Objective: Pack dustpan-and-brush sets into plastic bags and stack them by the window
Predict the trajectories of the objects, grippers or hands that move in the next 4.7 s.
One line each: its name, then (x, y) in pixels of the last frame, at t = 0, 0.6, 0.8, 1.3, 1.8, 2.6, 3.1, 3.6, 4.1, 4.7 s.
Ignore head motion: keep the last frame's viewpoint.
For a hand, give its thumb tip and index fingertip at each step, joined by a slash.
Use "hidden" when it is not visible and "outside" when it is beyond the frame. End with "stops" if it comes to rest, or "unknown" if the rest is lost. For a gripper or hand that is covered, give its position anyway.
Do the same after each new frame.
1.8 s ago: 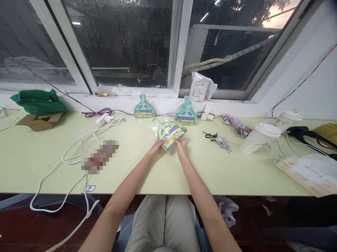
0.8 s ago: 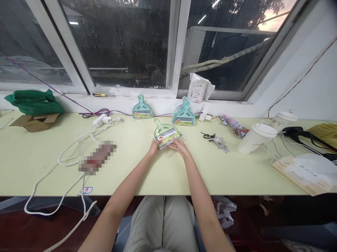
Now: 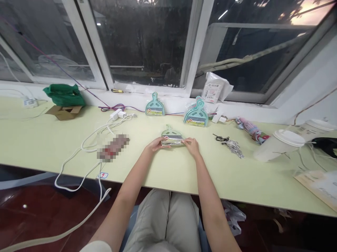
green bagged dustpan set: (172, 137) (178, 131) (169, 125) (153, 108) stops
light blue dustpan: (197, 115) (197, 115) (197, 115) (197, 115) (197, 115) (188, 124) (169, 135) (176, 135) (186, 135) (169, 134)
light blue hand brush: (197, 117) (197, 117) (197, 117) (197, 117) (197, 117) (188, 126) (170, 135) (176, 135) (186, 135) (171, 136)
colorful label card: (196, 123) (196, 123) (196, 123) (196, 123) (196, 123) (188, 133) (173, 142) (180, 142) (189, 140) (202, 137)
clear plastic bag: (197, 115) (197, 115) (197, 115) (197, 115) (197, 115) (188, 126) (169, 135) (149, 129) (126, 122) (126, 122)
left hand: (167, 139)/(169, 138) (170, 141)/(167, 131) (160, 132)/(159, 131) (148, 115)/(143, 109) (150, 114)/(142, 106) (167, 130)/(166, 126) (166, 136)/(165, 134) unknown
right hand: (182, 141)/(182, 141) (184, 139)/(189, 133) (175, 132)/(179, 126) (160, 115)/(162, 107) (176, 112)/(180, 107) (200, 125)/(200, 126) (180, 140)/(179, 144) (182, 140)/(187, 140) (192, 140)/(198, 140) (200, 135)/(199, 139)

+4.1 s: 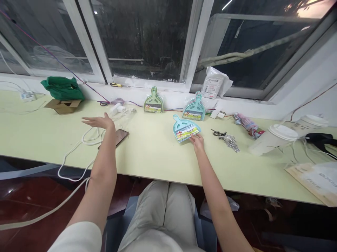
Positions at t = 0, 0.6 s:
light blue dustpan: (184, 129) (168, 128)
light blue hand brush: (185, 129) (170, 130)
colorful label card: (187, 134) (200, 131)
right hand: (190, 133)/(196, 134) (198, 129)/(197, 133)

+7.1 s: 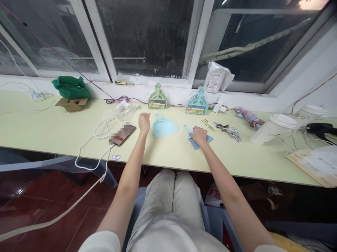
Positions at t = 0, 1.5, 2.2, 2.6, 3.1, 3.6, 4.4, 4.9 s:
light blue dustpan: (164, 127) (164, 127) (165, 115) (164, 117) (174, 118) stops
light blue hand brush: (197, 138) (180, 134) (167, 117) (166, 118) (175, 118) stops
colorful label card: (209, 125) (209, 125) (189, 125) (189, 126) (178, 122) stops
clear plastic bag: (132, 112) hidden hidden hidden hidden hidden (137, 111) (157, 117)
right hand: (192, 133)/(193, 131) (177, 127)/(176, 126) (192, 124)/(191, 123) (188, 126)/(186, 122) (179, 121)/(179, 118) (179, 122)/(183, 119) stops

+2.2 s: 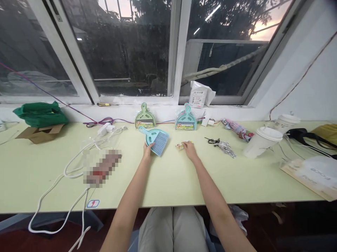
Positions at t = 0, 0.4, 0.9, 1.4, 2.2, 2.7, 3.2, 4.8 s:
light blue dustpan: (155, 139) (154, 140) (164, 142) (164, 142) (165, 143) (166, 142) (166, 147) (166, 142)
light blue hand brush: (157, 141) (156, 141) (166, 142) (165, 142) (166, 142) (167, 142) (166, 146) (167, 142)
colorful label card: (181, 146) (181, 148) (169, 146) stops
clear plastic bag: hidden hidden hidden hidden (122, 138) (145, 142) (144, 141) (152, 137)
left hand: (154, 142)/(152, 139) (153, 143)/(150, 140) (164, 145)/(161, 142) (165, 148)/(160, 141) (132, 145)/(136, 144) (154, 148)/(152, 143) (146, 149)/(149, 151) (153, 139)/(152, 137)
right hand: (184, 145)/(183, 143) (181, 148)/(178, 143) (170, 145)/(170, 140) (170, 145)/(174, 140) (171, 146)/(173, 143) stops

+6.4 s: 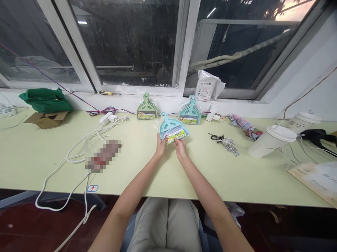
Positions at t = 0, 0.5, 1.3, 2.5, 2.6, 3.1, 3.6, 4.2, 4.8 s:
light blue dustpan: (172, 129) (175, 128) (178, 127) (163, 130) (164, 131) (168, 135) (169, 130) (144, 111) (145, 111)
light blue hand brush: (172, 130) (176, 130) (178, 127) (164, 130) (165, 131) (168, 135) (169, 132) (144, 113) (146, 114)
colorful label card: (175, 135) (178, 138) (179, 133) (166, 134) (167, 136) (169, 141) (168, 137) (145, 117) (146, 119)
clear plastic bag: (170, 128) (175, 128) (178, 129) (164, 131) (165, 133) (168, 136) (169, 130) (144, 111) (145, 111)
left hand: (168, 136)/(162, 130) (171, 138)/(164, 129) (174, 142)/(172, 133) (160, 135)/(159, 131) (160, 135)/(161, 132) (163, 141)/(165, 138) (159, 137)/(157, 133) (138, 117)/(133, 113) (139, 118)/(134, 113)
right hand: (174, 137)/(176, 137) (183, 133)/(183, 133) (181, 135)/(184, 132) (184, 137)/(183, 130) (181, 139)/(179, 130) (178, 138)/(178, 136) (176, 137)/(179, 135) (150, 117)/(154, 110) (190, 115)/(196, 113)

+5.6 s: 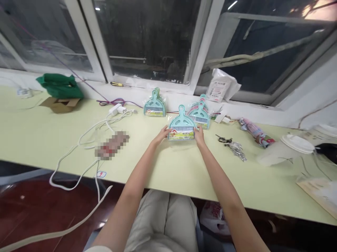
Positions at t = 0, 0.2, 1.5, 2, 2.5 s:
blue bagged dustpan set: (182, 127) (175, 136) (162, 128) (169, 128) (181, 133)
blue bagged dustpan set: (200, 116) (200, 116) (197, 110) (198, 112) (198, 112)
left hand: (173, 130)/(173, 127) (170, 135)/(169, 133) (159, 129)/(157, 127) (164, 130)/(162, 127) (174, 134)/(173, 132)
right hand: (194, 127)/(194, 127) (194, 135)/(196, 130) (195, 120)/(202, 111) (172, 140)/(172, 143) (184, 139)/(189, 137)

